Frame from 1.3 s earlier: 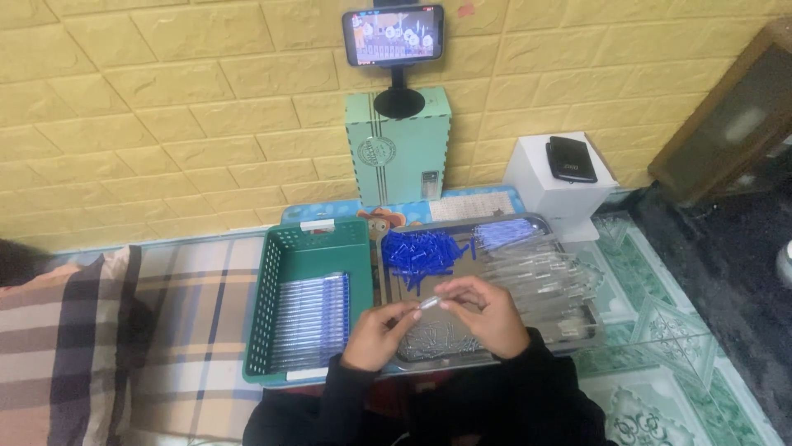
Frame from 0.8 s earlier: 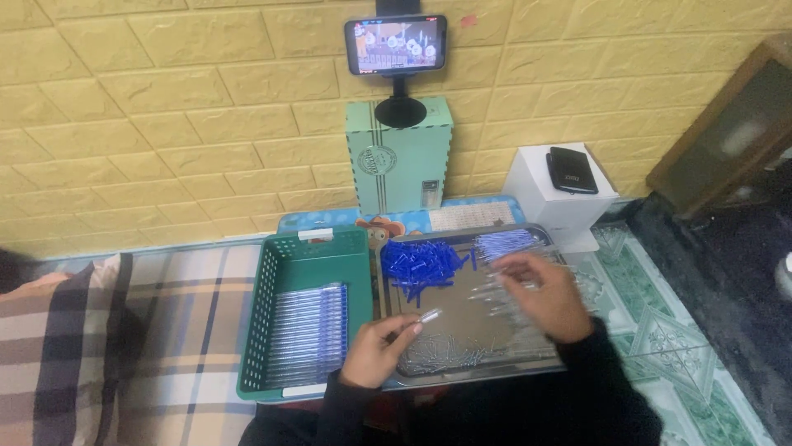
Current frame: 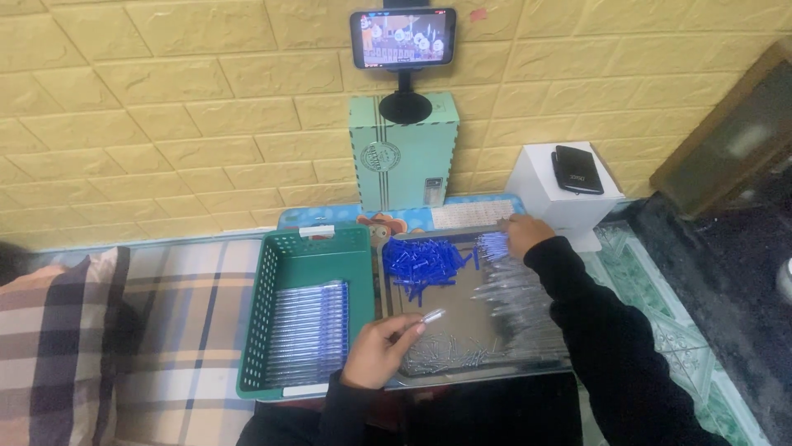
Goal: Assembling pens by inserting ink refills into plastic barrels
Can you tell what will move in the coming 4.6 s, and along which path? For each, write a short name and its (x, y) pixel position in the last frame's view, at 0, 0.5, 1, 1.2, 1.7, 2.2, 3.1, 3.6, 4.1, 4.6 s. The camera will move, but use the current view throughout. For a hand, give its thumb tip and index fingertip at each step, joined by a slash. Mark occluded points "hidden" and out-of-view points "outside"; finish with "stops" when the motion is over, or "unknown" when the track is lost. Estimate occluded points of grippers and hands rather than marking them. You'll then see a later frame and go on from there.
thin ink refill: hidden hidden hidden hidden (483, 277) (474, 302) (465, 308) (440, 311) (428, 313) (424, 312)
right hand: (512, 237)/(505, 228) (504, 235)/(499, 230) (505, 234)/(503, 230) (505, 237)/(505, 230) (480, 286)/(479, 284) (486, 309)/(477, 303) (476, 318)/(457, 289) (465, 306)/(447, 276) (464, 265)/(450, 241) (460, 270)/(455, 259)

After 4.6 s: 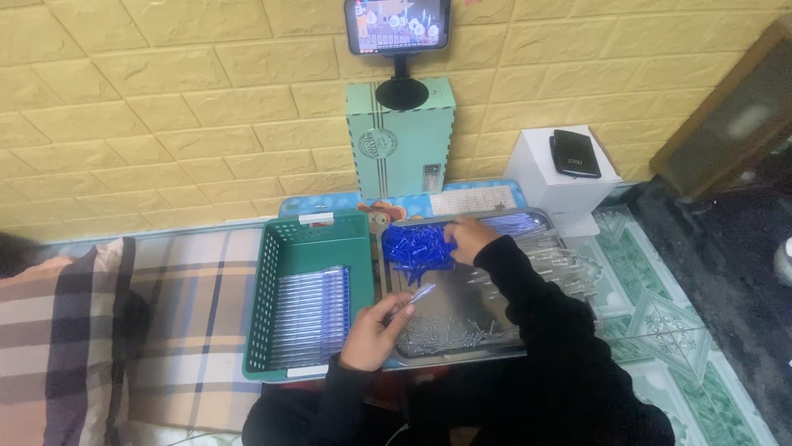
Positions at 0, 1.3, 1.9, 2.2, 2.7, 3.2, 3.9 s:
blue plastic pen cap: hidden hidden (446, 229) (454, 252) (455, 275) (444, 283) (424, 297)
right hand: (458, 254)/(453, 244) (448, 239)/(453, 236) (451, 243)/(439, 226) (447, 266)/(445, 256) (444, 291)/(455, 257) (439, 296)/(437, 267) (431, 303)/(422, 271)

